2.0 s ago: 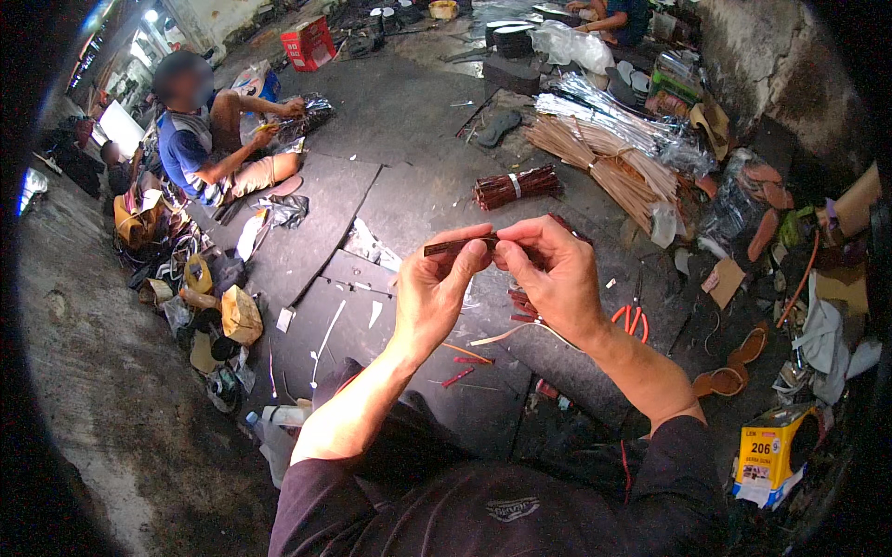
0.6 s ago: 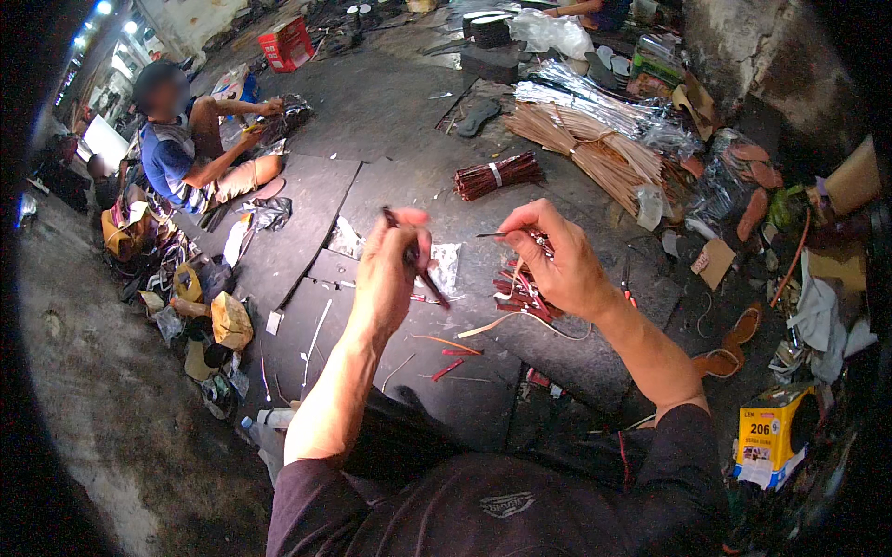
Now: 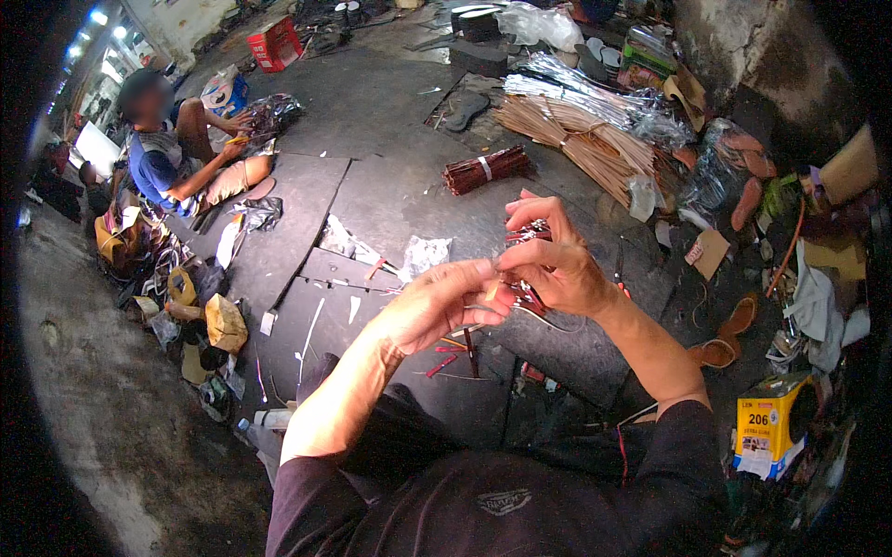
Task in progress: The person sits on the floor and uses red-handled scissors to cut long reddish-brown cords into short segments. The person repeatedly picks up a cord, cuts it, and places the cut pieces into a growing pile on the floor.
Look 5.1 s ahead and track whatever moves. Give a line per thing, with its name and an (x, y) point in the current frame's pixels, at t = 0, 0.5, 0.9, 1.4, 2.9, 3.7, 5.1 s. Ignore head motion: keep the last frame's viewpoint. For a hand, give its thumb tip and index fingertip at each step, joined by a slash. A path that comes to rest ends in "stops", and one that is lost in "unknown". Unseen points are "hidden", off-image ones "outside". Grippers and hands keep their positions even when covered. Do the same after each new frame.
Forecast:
red-handled scissors: (619, 281) (620, 282) (613, 279) (479, 199) (417, 281) (425, 282) (425, 283)
long tan and maroon strip: (491, 288) (477, 213) (427, 179) (377, 181) (364, 198) (365, 196) (377, 201)
left hand: (491, 274)/(513, 281) (475, 226)/(476, 199) (432, 195)/(425, 159) (383, 192)/(375, 157) (374, 218)/(360, 174) (377, 216)/(360, 170) (393, 234)/(369, 168)
right hand: (510, 270)/(505, 263) (605, 311)/(616, 304) (604, 305)/(620, 291) (498, 216)/(485, 223) (425, 335)/(426, 293) (425, 334)/(433, 301) (431, 341)/(431, 303)

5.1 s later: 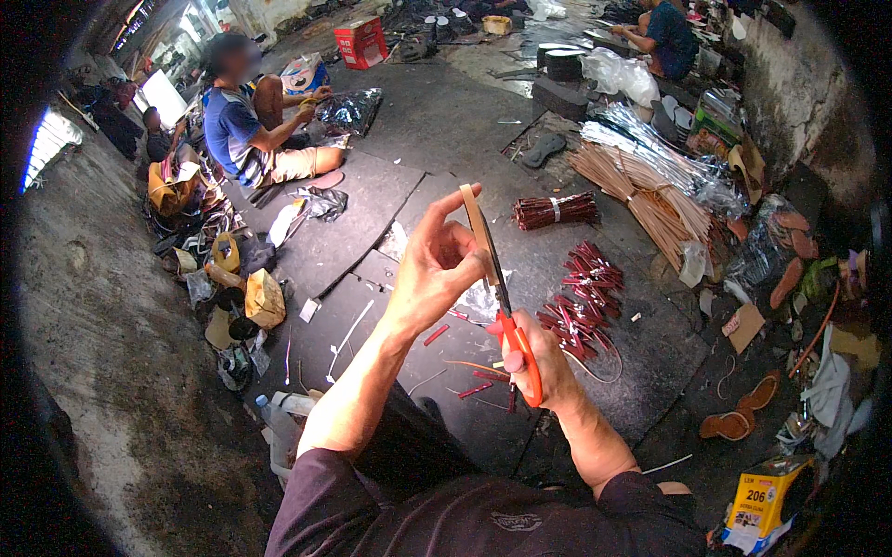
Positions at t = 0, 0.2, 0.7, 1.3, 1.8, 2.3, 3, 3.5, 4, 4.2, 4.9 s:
red-handled scissors: (505, 309) (504, 310) (507, 308) (531, 295) (564, 280) (568, 278) (565, 280) (522, 303) (514, 311) stops
long tan and maroon strip: (475, 223) (472, 224) (474, 224) (478, 229) (484, 236) (477, 236) (483, 234) (477, 220) (481, 225) (481, 225) (490, 238)
left hand: (484, 258)/(472, 190) (481, 250)/(469, 190) (485, 244)/(469, 189) (488, 241)/(469, 184) (486, 233)/(465, 183) (450, 224)/(444, 174) (469, 212)/(451, 175) (482, 231)/(464, 178) (489, 244)/(470, 182) (490, 245)/(471, 183) (500, 253)/(482, 192)
right hand: (500, 364)/(498, 328) (493, 365)/(502, 332) (493, 361)/(503, 324) (511, 337)/(518, 321) (523, 313)/(536, 295) (528, 314)/(539, 296) (544, 306)/(552, 295) (534, 349)/(512, 319) (524, 357)/(510, 332) (520, 354)/(511, 337) (502, 361)/(514, 329)

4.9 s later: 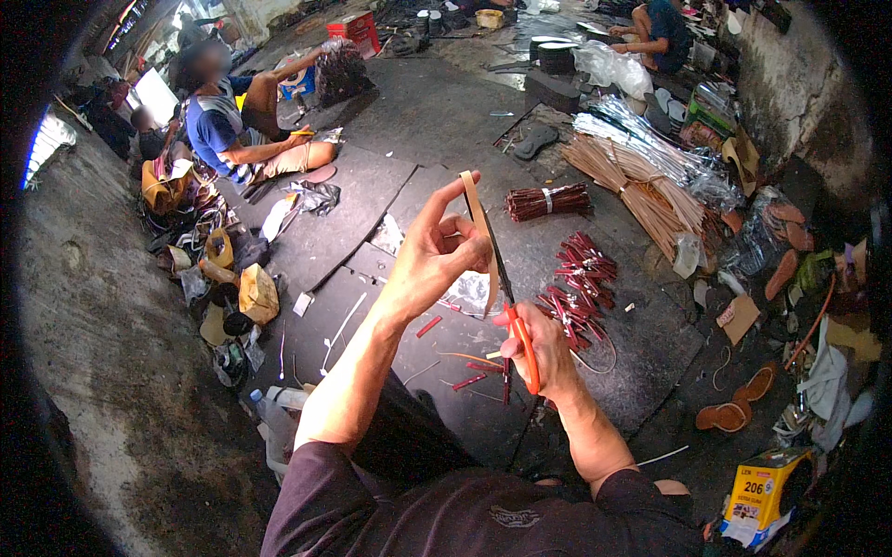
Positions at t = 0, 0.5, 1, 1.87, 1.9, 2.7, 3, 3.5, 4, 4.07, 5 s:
red-handled scissors: (510, 304) (508, 300) (554, 271) (549, 278) (551, 277) (602, 255) (600, 254) (597, 256) (560, 255) (559, 256) (551, 267)
long tan and maroon strip: (479, 226) (474, 219) (482, 226) (493, 263) (496, 269) (551, 272) (555, 280) (543, 283) (517, 257) (510, 247) (458, 227)
left hand: (489, 240)/(472, 179) (484, 235)/(465, 177) (490, 244)/(476, 183) (494, 244)/(495, 237) (492, 244)/(490, 244) (407, 156)/(401, 125) (409, 159)/(401, 128) (429, 170)/(425, 162) (517, 233)/(527, 235) (507, 221)/(518, 218) (410, 171)/(423, 172)
right hand: (493, 349)/(506, 318) (489, 346)/(503, 315) (514, 307)/(532, 283) (514, 314)/(525, 297) (516, 311)/(526, 294) (561, 286)/(570, 273) (558, 288)/(567, 275) (554, 287)/(563, 276) (524, 288)/(537, 272) (523, 289)/(535, 272) (532, 302)/(539, 291)

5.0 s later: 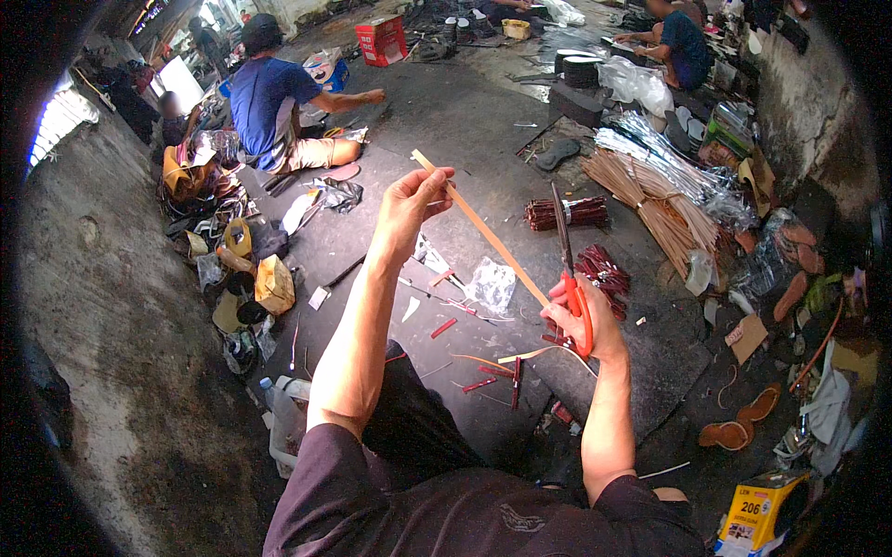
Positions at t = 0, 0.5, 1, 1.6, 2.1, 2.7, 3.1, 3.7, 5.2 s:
red-handled scissors: (570, 274) (589, 271) (612, 271) (605, 270) (572, 263) (571, 269) (522, 296) (526, 299) (559, 280)
long tan and maroon strip: (484, 230) (479, 223) (492, 221) (533, 251) (531, 247) (529, 262) (507, 228) (504, 226) (509, 258)
left hand: (441, 172)/(452, 174) (415, 167)/(425, 166) (414, 165)/(426, 161) (481, 198)/(497, 202) (514, 220)/(531, 227) (519, 243)/(518, 204) (502, 226)/(497, 181) (503, 230)/(497, 184) (462, 200)/(472, 196)
right hand: (550, 307)/(557, 297) (568, 305)/(575, 292) (585, 303)/(593, 286) (569, 305)/(580, 285) (535, 290)/(548, 279) (542, 297)/(552, 280) (532, 346)/(511, 316) (515, 341)/(518, 318) (530, 303)/(530, 299)

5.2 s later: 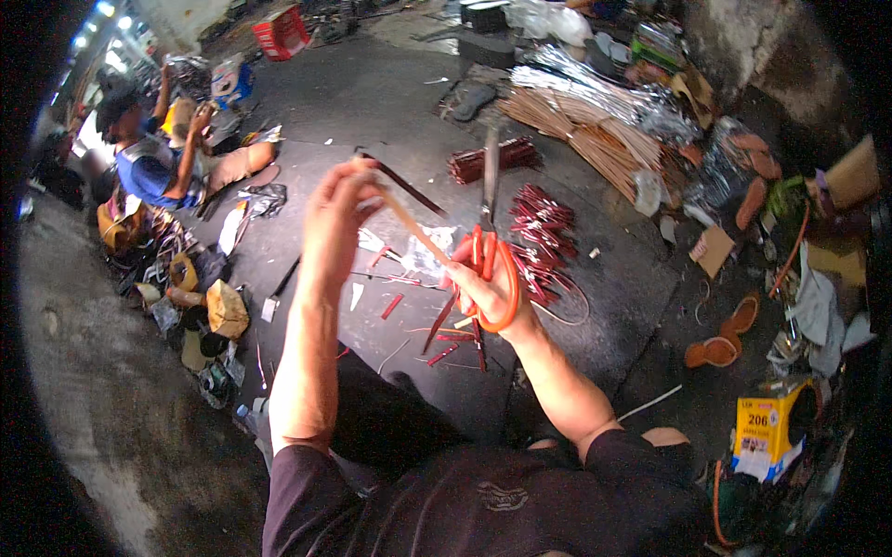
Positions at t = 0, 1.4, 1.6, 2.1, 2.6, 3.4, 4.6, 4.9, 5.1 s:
red-handled scissors: (486, 234) (581, 322) (585, 296) (466, 173) (464, 222) (562, 210) (559, 218) (542, 194) (526, 196)
long tan and maroon strip: (413, 226) (645, 301) stops
long tan and maroon strip: (574, 306) (512, 310) (541, 313) (420, 202) (391, 224) (417, 190) (410, 198) (477, 222) (497, 254)
left hand: (362, 174)/(374, 167) (494, 371)/(494, 352) (523, 362)/(513, 352) (431, 204)/(441, 205) (349, 162)/(362, 156) (311, 154)/(320, 147) (384, 175)/(377, 178) (482, 244)/(469, 236) (493, 270)/(487, 265)
right hand: (459, 265)/(461, 260) (591, 333)/(590, 316) (576, 318)/(579, 305) (438, 216)/(447, 210) (447, 275)/(450, 262) (548, 237)/(551, 223) (546, 222)/(546, 221) (501, 210)/(505, 213) (497, 218)/(511, 213)

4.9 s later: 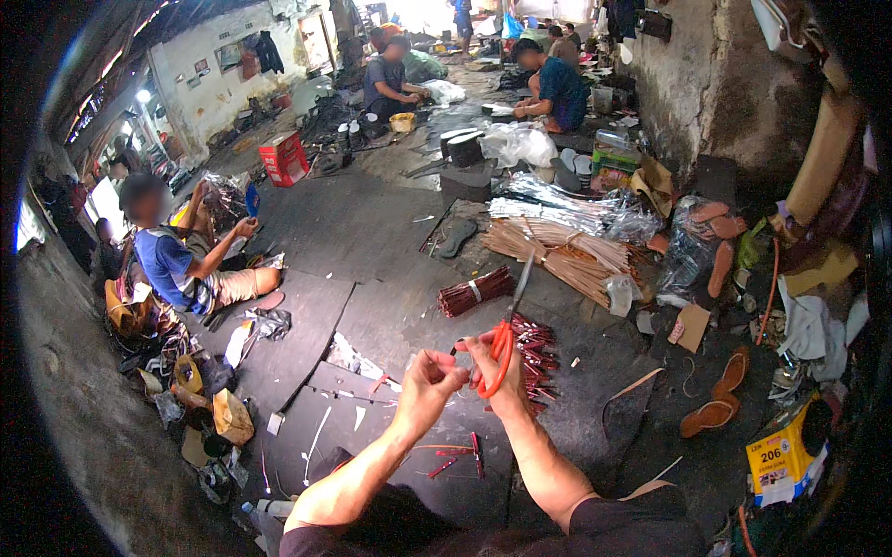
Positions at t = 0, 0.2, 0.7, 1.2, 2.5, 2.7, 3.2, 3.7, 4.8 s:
red-handled scissors: (507, 322) (495, 325) (493, 326) (434, 378) (436, 385) stops
long tan and maroon strip: (454, 352) (474, 375) (403, 326) (377, 311) (378, 313) (379, 313) (387, 321) (391, 320) (396, 331)
left hand: (462, 369)/(451, 363) (473, 389)/(469, 385) (402, 328)/(403, 313) (386, 325)/(382, 302) (390, 332)/(381, 297) (396, 337)/(385, 298) (392, 331)/(383, 295) (403, 338)/(385, 291) (400, 339)/(386, 294)
right hand: (475, 340)/(479, 341) (473, 346)/(485, 340) (478, 350)/(486, 341) (449, 413)/(429, 398) (434, 420)/(438, 406) (431, 421)/(437, 404) stops

